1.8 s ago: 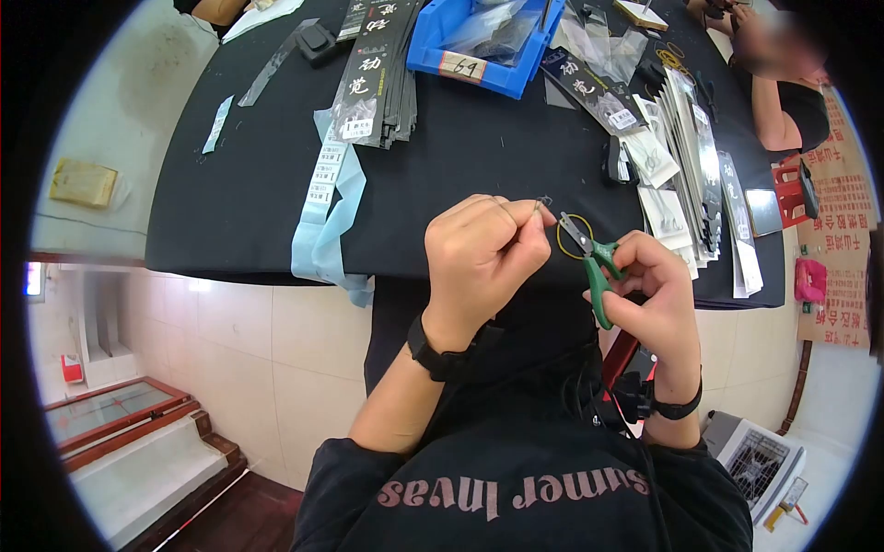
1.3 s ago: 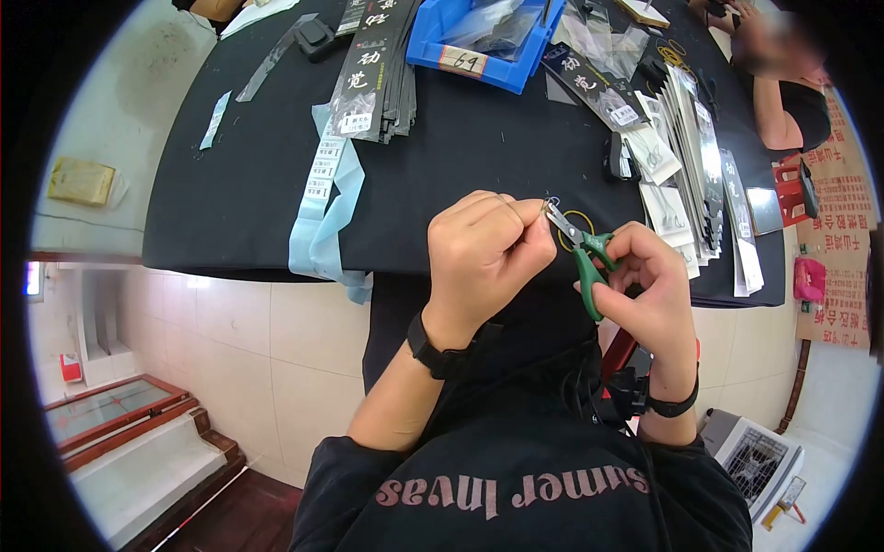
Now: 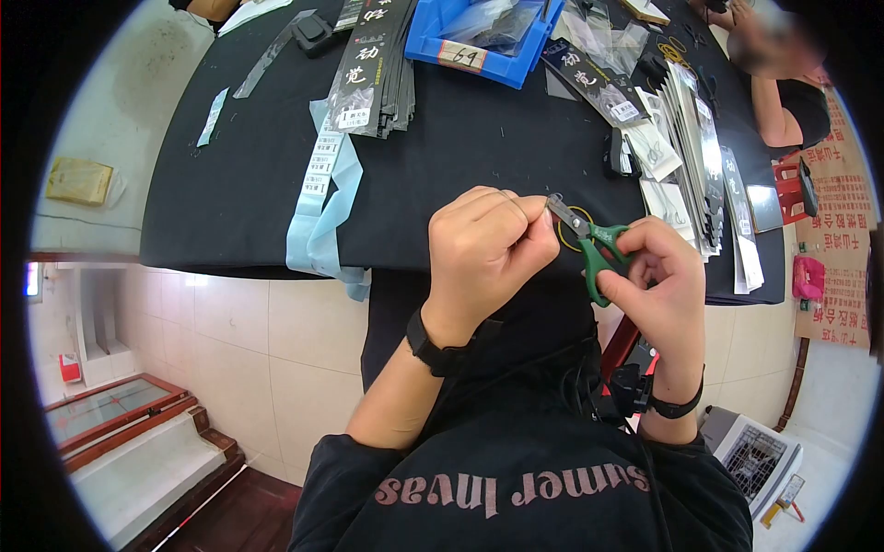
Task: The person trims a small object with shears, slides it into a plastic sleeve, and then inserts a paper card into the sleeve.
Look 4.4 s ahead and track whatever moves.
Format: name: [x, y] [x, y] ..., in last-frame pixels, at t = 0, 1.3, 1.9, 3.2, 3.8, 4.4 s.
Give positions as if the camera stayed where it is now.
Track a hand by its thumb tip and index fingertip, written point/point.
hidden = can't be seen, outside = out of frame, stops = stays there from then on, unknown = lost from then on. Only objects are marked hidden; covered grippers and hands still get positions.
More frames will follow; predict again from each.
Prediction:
green-handled shears: [588, 239] [595, 242] [595, 272] [599, 257] [600, 257] [602, 265]
right hand: [600, 278]/[622, 257] [612, 275]/[629, 262] [605, 308]/[629, 290] [608, 298]/[628, 285] [611, 296]/[629, 286] [615, 304]/[639, 287]

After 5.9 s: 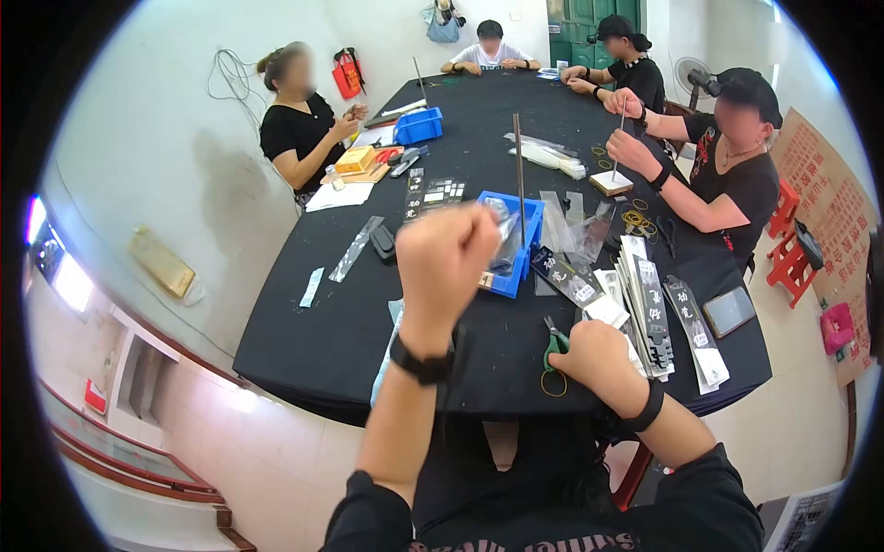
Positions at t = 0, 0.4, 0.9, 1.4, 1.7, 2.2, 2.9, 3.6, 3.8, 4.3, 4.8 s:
left hand: [485, 220]/[485, 227] [499, 125]/[494, 131] [515, 125]/[505, 131] [520, 126]/[508, 133] [526, 125]/[510, 131] [527, 122]/[511, 126] [523, 128]/[508, 131] [474, 145]/[471, 124] [479, 164]/[476, 141] [507, 230]/[522, 222] [505, 231]/[497, 200]

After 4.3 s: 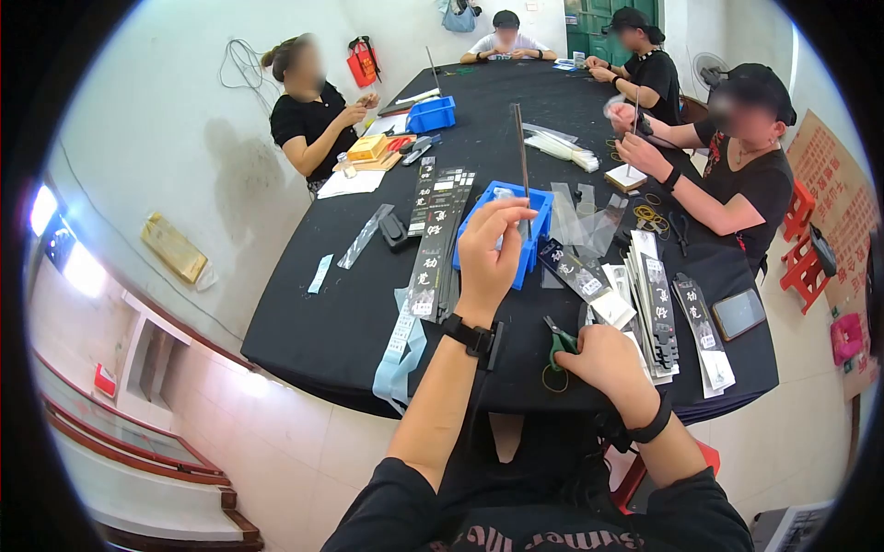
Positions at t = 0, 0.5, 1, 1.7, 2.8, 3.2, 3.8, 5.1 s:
clear plastic sleeve: hidden hidden hidden hidden [539, 133] [543, 88] [569, 100] [575, 284]
left hand: [511, 221]/[526, 213] [508, 222]/[501, 190] [507, 238]/[526, 229] [516, 249]/[529, 248] [525, 254]/[525, 252] [521, 256]/[531, 254] stops
right hand: [559, 358]/[586, 354] [560, 357]/[587, 353] [560, 344]/[581, 333] [603, 169]/[606, 164] [559, 139]/[565, 141] [548, 113]/[550, 104] [566, 110]/[554, 108] [575, 330]/[606, 325]

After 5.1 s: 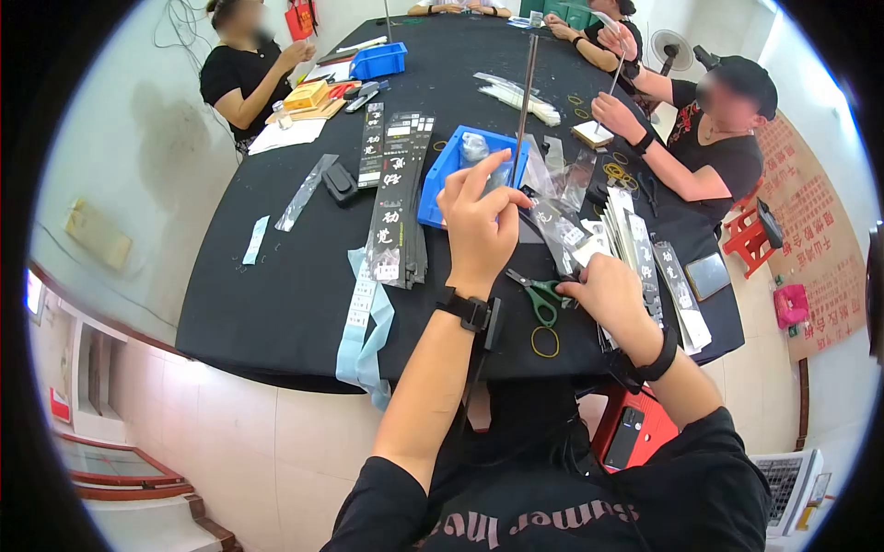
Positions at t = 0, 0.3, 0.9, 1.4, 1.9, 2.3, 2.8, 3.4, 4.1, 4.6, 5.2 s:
clear plastic sleeve: [558, 240] [566, 238] [611, 68] [531, 20] [540, 20] [531, 20] [536, 28] [529, 50] [518, 101] [527, 105] [536, 89]
left hand: [504, 204]/[524, 205] [507, 203]/[526, 206] [510, 207]/[528, 210] [510, 205]/[528, 208] [508, 205]/[526, 208] [509, 205]/[525, 207] [506, 204]/[524, 208] [506, 202]/[523, 204] [524, 31]/[508, 26] [549, 46]/[530, 39] [545, 36]/[530, 35]
right hand: [560, 290]/[592, 284] [577, 283]/[602, 282] [606, 65]/[602, 70] [524, 15]/[532, 37] [512, 4]/[526, 38] [519, 9]/[529, 30] [527, 37]/[525, 20] [513, 112]/[513, 101] [502, 176]/[504, 169] [508, 184]/[513, 173] [528, 174]/[530, 145]

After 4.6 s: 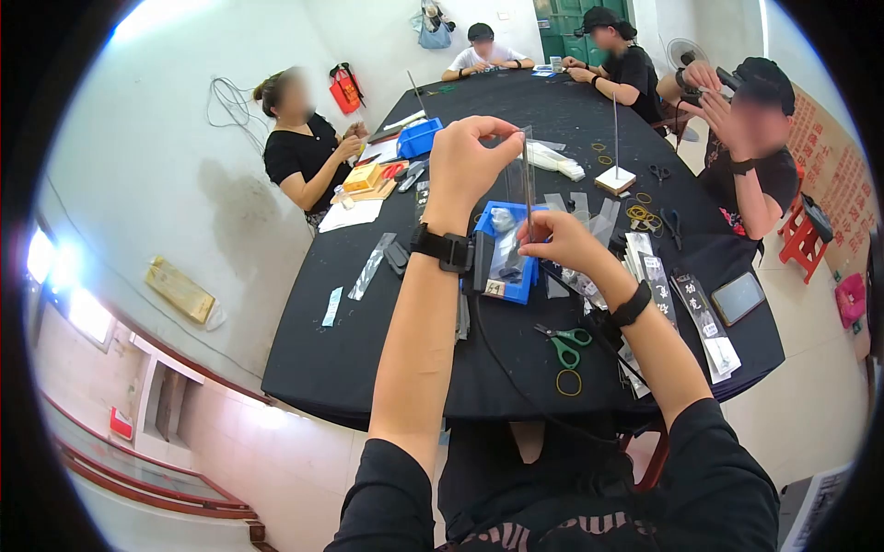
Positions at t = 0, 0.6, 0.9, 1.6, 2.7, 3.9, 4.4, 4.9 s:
clear plastic sleeve: [521, 186] [519, 175] [491, 130] [462, 339] [510, 350] [511, 355] stops
bunch of clear plastic sleeves: [578, 234] [578, 234] [578, 234] [578, 234] [578, 234] [578, 234] [585, 217] [594, 212]
left hand: [519, 137]/[507, 131] [513, 129]/[506, 128] [447, 77]/[441, 79] [444, 324]/[443, 321] [533, 406]/[533, 398] [512, 366]/[497, 355] [524, 359]/[506, 359] [520, 356]/[506, 363]
right hand: [522, 253]/[526, 243] [535, 243]/[537, 216] [637, 221]/[630, 191] [636, 185]/[613, 173] [769, 153]/[754, 125] [758, 246]/[744, 199] [582, 241]/[595, 232] [587, 238]/[598, 234]

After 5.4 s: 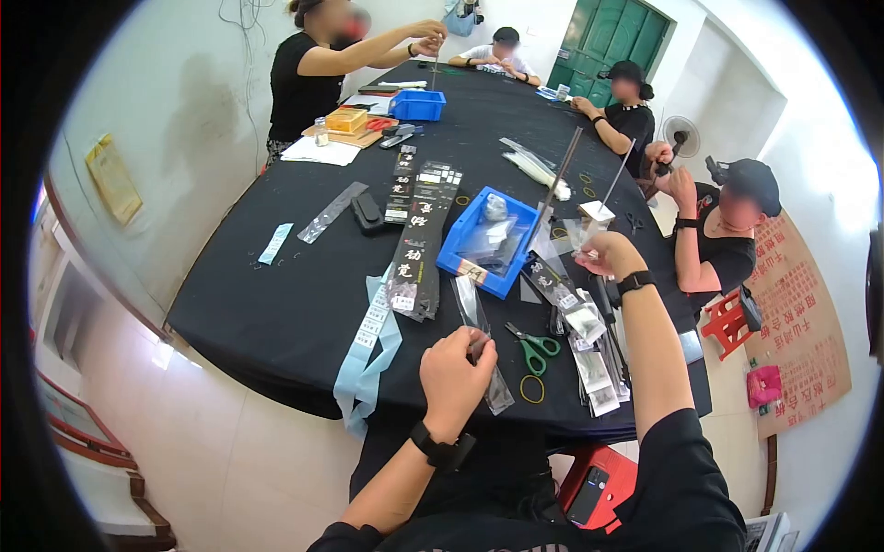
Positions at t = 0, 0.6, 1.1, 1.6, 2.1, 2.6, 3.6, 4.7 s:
green-handled shears: [530, 345] [530, 345] [530, 345] [533, 345] [655, 317] [645, 322] [639, 339] [639, 339]
clear plastic sleeve: [481, 342] [474, 332] [473, 339] [459, 345] [465, 348] [472, 347] hidden hidden
bunch of clear plastic sleeves: [566, 241] [553, 289] [462, 333] [454, 342] [459, 346] [468, 345] [487, 344] [493, 348]
left hand: [488, 343]/[480, 342] [477, 310]/[507, 312] [475, 326]/[491, 307] [469, 328]/[480, 315] [471, 330]/[483, 318] [471, 323]/[499, 314] [484, 328]/[508, 321] [495, 334]/[515, 334]
right hand: [581, 248]/[580, 249] [558, 329]/[551, 315] [524, 363]/[528, 360] [527, 362]/[552, 346] [649, 329]/[667, 343] [637, 330]/[650, 326] [521, 312]/[517, 304] [513, 319]/[509, 314]

